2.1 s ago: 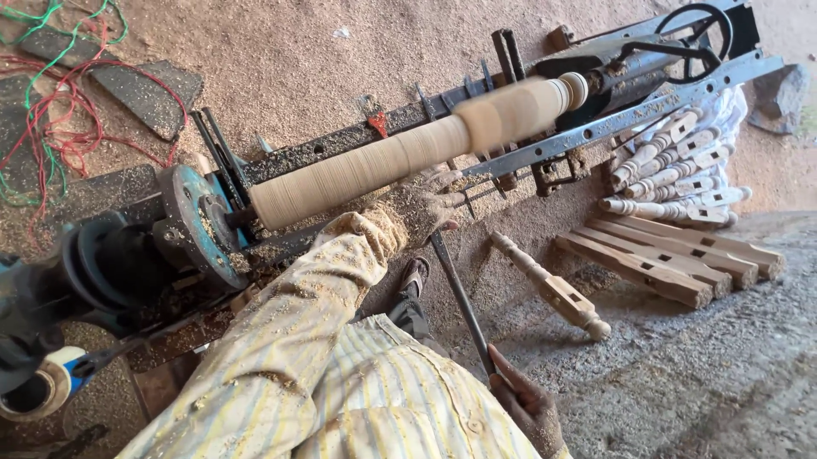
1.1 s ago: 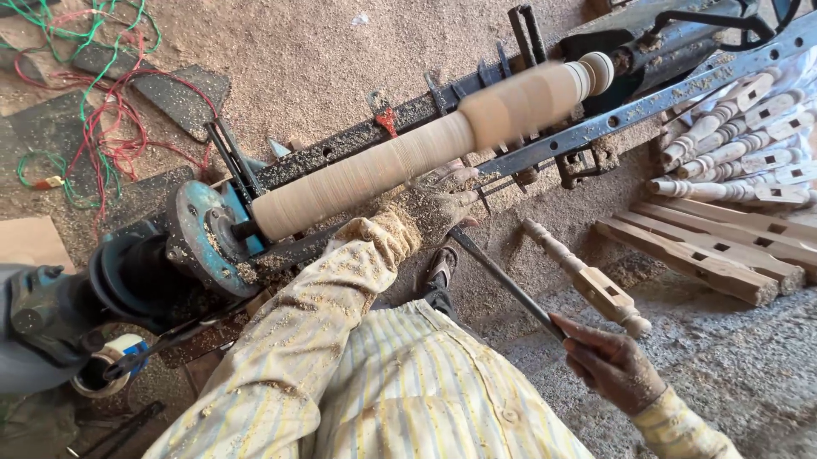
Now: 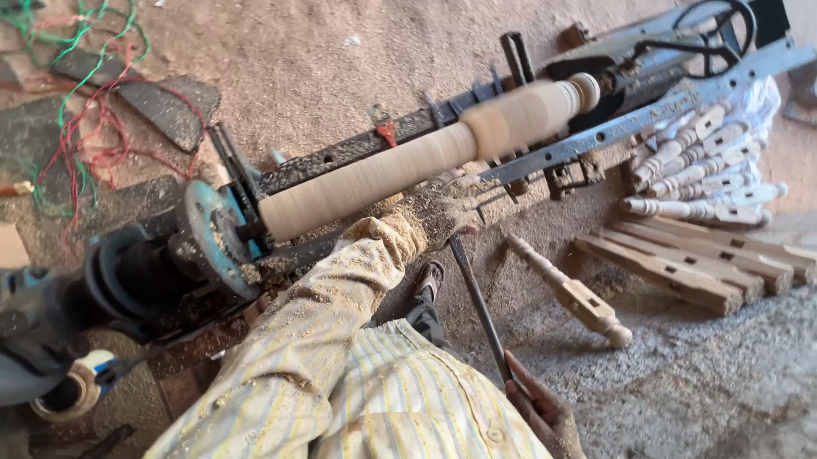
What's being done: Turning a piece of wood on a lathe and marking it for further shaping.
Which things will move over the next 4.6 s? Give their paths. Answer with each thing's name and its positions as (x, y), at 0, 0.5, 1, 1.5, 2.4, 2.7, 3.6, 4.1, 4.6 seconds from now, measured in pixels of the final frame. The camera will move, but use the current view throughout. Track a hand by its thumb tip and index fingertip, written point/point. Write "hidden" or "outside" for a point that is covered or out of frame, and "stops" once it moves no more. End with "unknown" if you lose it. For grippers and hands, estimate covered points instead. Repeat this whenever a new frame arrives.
long metal turning chisel: (477, 301) (483, 298) (473, 306) (456, 316) (490, 291) (470, 307) (446, 310) (468, 294) (453, 311)
left hand: (467, 247)/(476, 204) (471, 244)/(477, 199) (460, 257)/(469, 211) (438, 273)/(450, 231) (453, 252)/(455, 219) unknown
right hand: (512, 388)/(510, 360) (547, 364)/(533, 339) (528, 388)/(519, 355) (487, 404)/(487, 374) (557, 348)/(537, 321) (523, 387)/(513, 355) (491, 396)/(487, 362) (536, 354)/(519, 328) (504, 397)/(498, 363)

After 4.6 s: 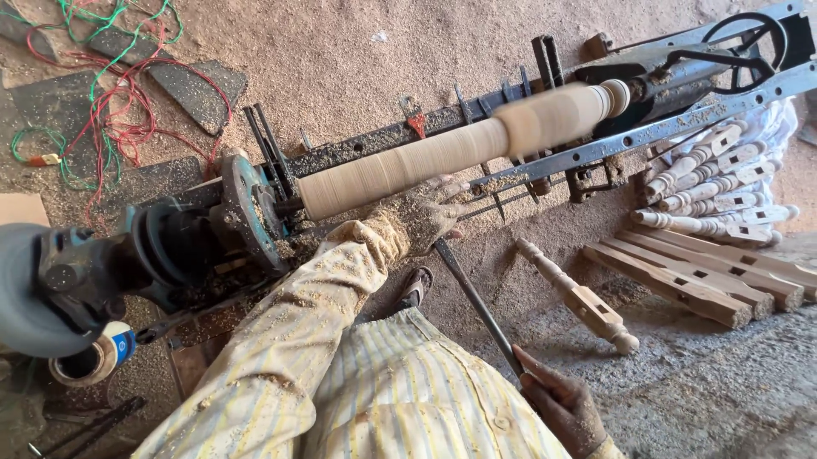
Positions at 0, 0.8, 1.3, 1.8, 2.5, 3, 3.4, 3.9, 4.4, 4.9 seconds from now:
long metal turning chisel: (475, 301) (485, 302) (492, 293) (480, 292) (461, 307) (470, 305) (484, 299) (486, 298) (466, 314) (481, 304)
right hand: (526, 385)/(519, 353) (541, 380)/(530, 349) (561, 350)/(543, 326) (549, 351)/(530, 326) (501, 392)/(499, 365) (505, 391)/(503, 362) (537, 372)/(526, 343) (545, 371)/(528, 342) (495, 399)/(495, 369) (525, 383)/(519, 357)

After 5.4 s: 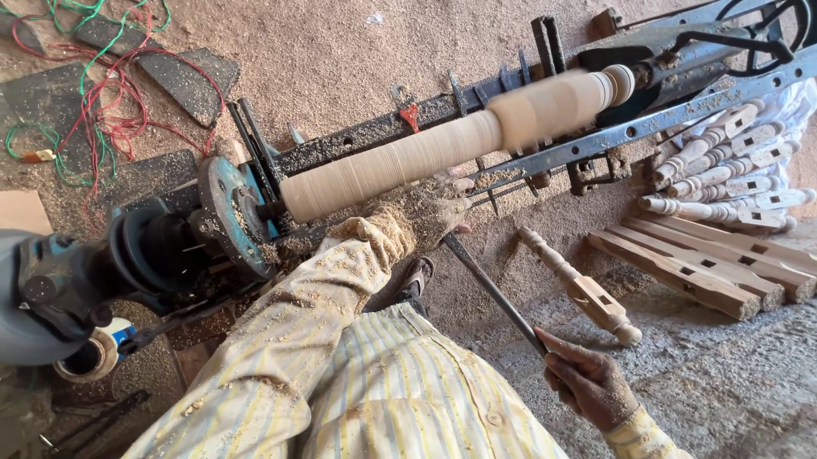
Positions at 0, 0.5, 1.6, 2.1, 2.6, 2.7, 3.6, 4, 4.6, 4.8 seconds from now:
long metal turning chisel: (493, 292) (501, 282) (478, 298) (483, 296) (460, 307) (455, 311) (456, 311) (468, 300) (456, 312) (453, 313)
left hand: (440, 256)/(442, 217) (442, 263)/(446, 224) (456, 250)/(459, 210) (454, 251)/(459, 212) (432, 250)/(439, 219) (432, 251)/(440, 218) (442, 251)/(448, 211) (440, 250)/(444, 208) (437, 253)/(440, 215) (435, 254)/(441, 217)
right hand: (553, 360)/(538, 332) (564, 352)/(545, 326) (533, 375)/(523, 342) (551, 358)/(533, 331) (518, 382)/(505, 349) (509, 389)/(500, 357) (492, 400)/(488, 365) (525, 371)/(511, 340) (494, 395)/(489, 360) (484, 400)/(482, 367)

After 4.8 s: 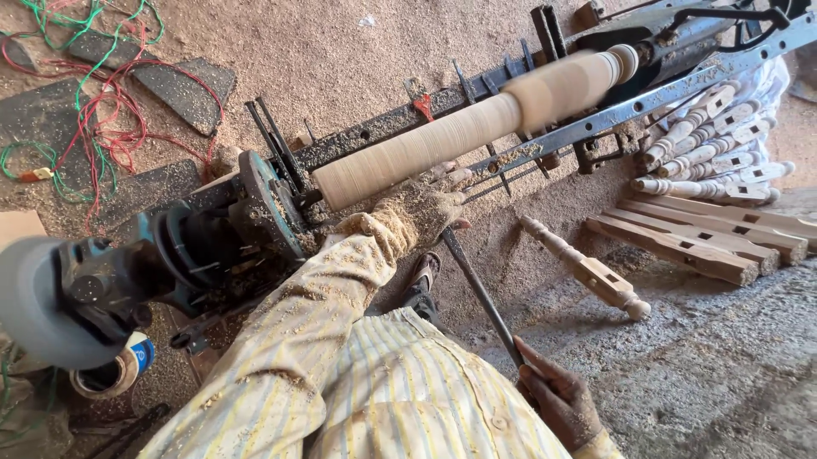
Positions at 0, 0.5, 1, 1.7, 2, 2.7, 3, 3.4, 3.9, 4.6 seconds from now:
long metal turning chisel: (481, 296) (477, 294) (495, 287) (473, 298) (464, 301) (487, 291) (487, 288) (481, 301) (471, 306) (483, 294)
right hand: (524, 375)/(517, 344) (530, 375)/(522, 343) (567, 341)/(546, 316) (534, 380)/(523, 345) (512, 385)/(508, 353) (542, 362)/(529, 333) (552, 354)/(534, 325) (530, 376)/(521, 346) (519, 393)/(513, 358) (551, 358)/(534, 334)

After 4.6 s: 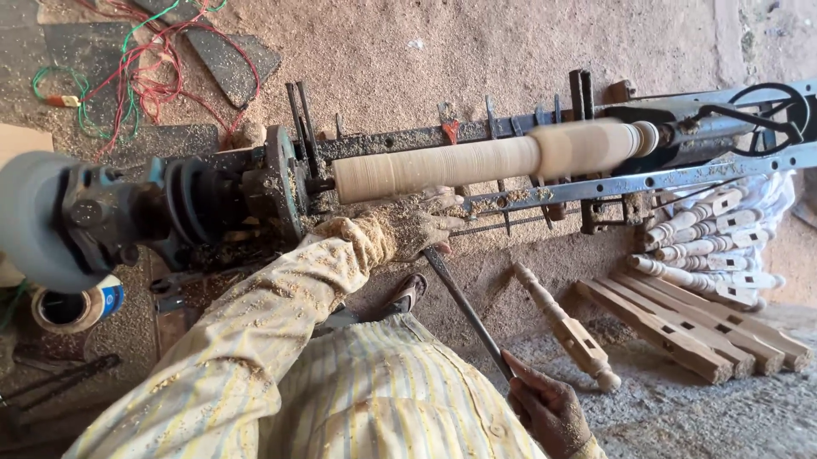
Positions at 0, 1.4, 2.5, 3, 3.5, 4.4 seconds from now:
long metal turning chisel: (465, 309) (459, 308) (437, 320) (452, 318) (464, 305) (450, 309)
left hand: (448, 246)/(463, 217) (423, 246)/(439, 222) (450, 253)/(465, 224) (452, 251)/(470, 218) (423, 256)/(438, 222) (427, 269)/(444, 233)
right hand: (513, 386)/(503, 360) (509, 393)/(501, 359) (451, 416)/(458, 383) (486, 409)/(487, 378) (516, 378)/(504, 351) (505, 395)/(496, 359)

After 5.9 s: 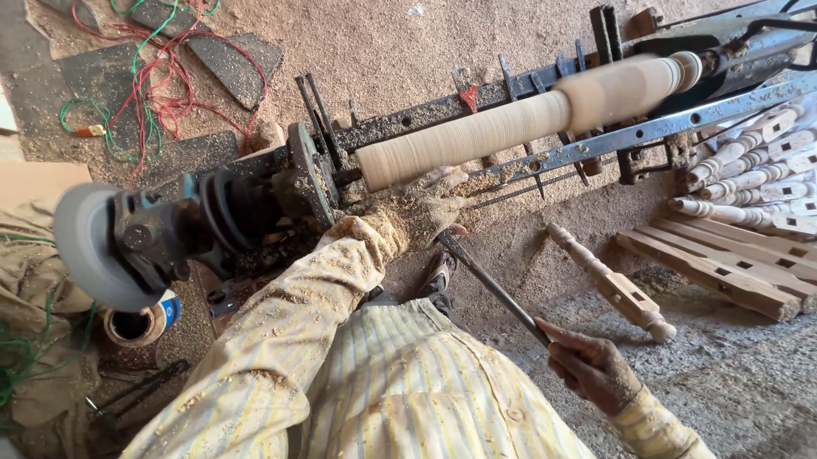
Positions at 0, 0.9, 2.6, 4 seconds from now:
long metal turning chisel: (493, 286) (465, 299) (473, 293) (487, 285)
right hand: (554, 353)/(537, 324) (498, 388)/(497, 356) (540, 372)/(529, 339) (550, 344)/(534, 319)

